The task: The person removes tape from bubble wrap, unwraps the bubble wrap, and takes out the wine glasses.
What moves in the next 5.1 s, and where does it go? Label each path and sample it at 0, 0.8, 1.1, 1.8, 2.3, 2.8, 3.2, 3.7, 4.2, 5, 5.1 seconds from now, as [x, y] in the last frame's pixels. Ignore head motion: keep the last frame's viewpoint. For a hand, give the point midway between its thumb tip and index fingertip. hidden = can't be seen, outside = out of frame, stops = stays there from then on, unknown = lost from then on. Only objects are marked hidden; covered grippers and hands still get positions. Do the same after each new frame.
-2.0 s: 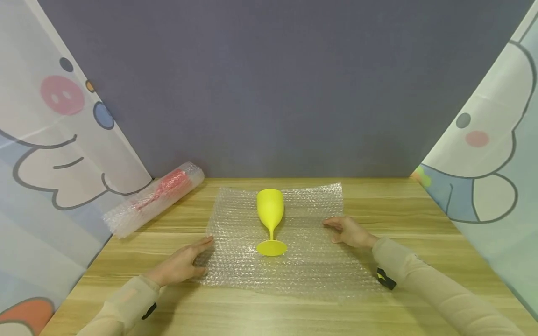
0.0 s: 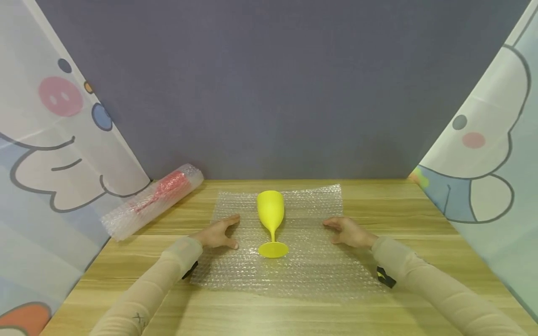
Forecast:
yellow wine glass: [272, 218] [272, 218] [272, 218] [270, 218] [269, 220] [270, 218] [272, 218] [277, 214] [290, 207] [327, 192] [330, 191]
right hand: [328, 235] [301, 209] [286, 203] [265, 204] [263, 210] [265, 209] [266, 210] [271, 205] [282, 199] [323, 183] [327, 180]

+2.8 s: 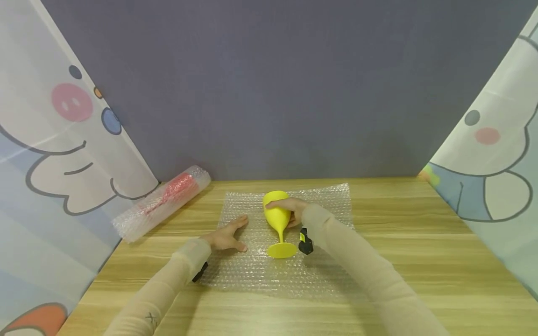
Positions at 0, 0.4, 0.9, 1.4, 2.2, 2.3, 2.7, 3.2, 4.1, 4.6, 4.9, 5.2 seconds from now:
yellow wine glass: [278, 218] [280, 218] [285, 214] [298, 208] [335, 192] [339, 190] [354, 186] [371, 182] [389, 178] [396, 174] [404, 173] [411, 174]
right hand: [273, 209] [274, 210] [279, 205] [290, 199] [331, 182] [336, 180] [354, 175] [372, 170] [388, 167] [402, 164] [413, 162] [421, 163]

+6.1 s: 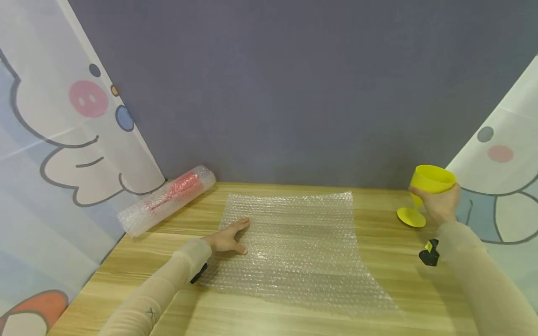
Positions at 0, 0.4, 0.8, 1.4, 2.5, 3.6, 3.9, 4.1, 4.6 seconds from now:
right hand: [440, 183] [438, 185] [436, 185] [436, 186] [434, 191] [443, 211] unknown

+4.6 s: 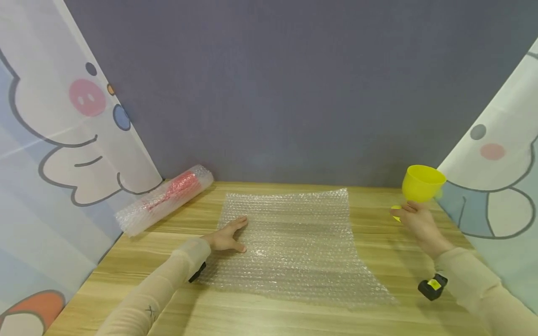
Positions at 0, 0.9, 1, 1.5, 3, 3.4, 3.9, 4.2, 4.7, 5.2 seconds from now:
clear bubble wrap sheet: [289, 242] [289, 242] [289, 242] [289, 241] [297, 224] stops
left hand: [245, 238] [245, 240] [246, 240] [242, 255] [252, 251] [256, 246] [256, 245] [255, 246] [224, 231] [166, 191]
right hand: [404, 204] [334, 248] [332, 254] [332, 273] unknown

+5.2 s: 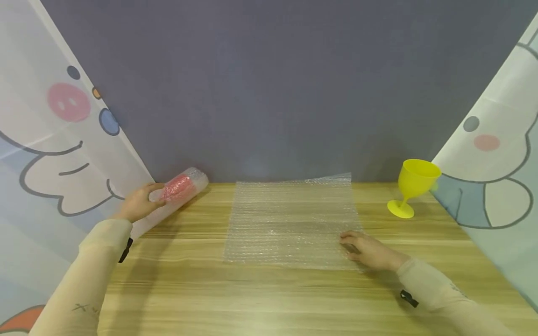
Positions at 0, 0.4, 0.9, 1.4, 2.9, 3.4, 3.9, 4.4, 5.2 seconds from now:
bubble-wrapped red wine glass: [159, 204] [159, 204] [158, 205] [160, 206] [167, 210] [171, 212] [183, 209] [204, 204] [253, 216]
left hand: [160, 195] [145, 206] [142, 209] [144, 208] [150, 216] [156, 219] [167, 217] [186, 214] [238, 230]

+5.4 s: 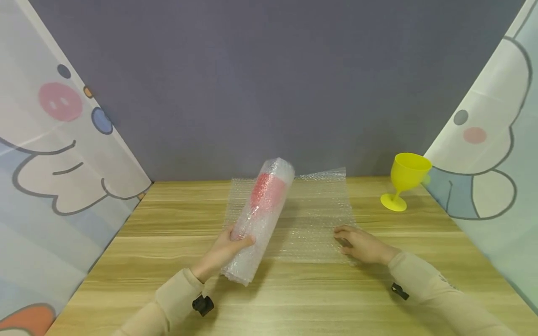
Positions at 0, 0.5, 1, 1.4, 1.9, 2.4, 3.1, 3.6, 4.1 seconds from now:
bubble-wrapped red wine glass: [259, 221] [279, 232] [290, 238] [292, 241] stops
left hand: [247, 235] [270, 246] [284, 249] [291, 255] [293, 259] [292, 255] [294, 256] [287, 251] [290, 220]
right hand: [340, 248] [332, 244] [308, 233] stops

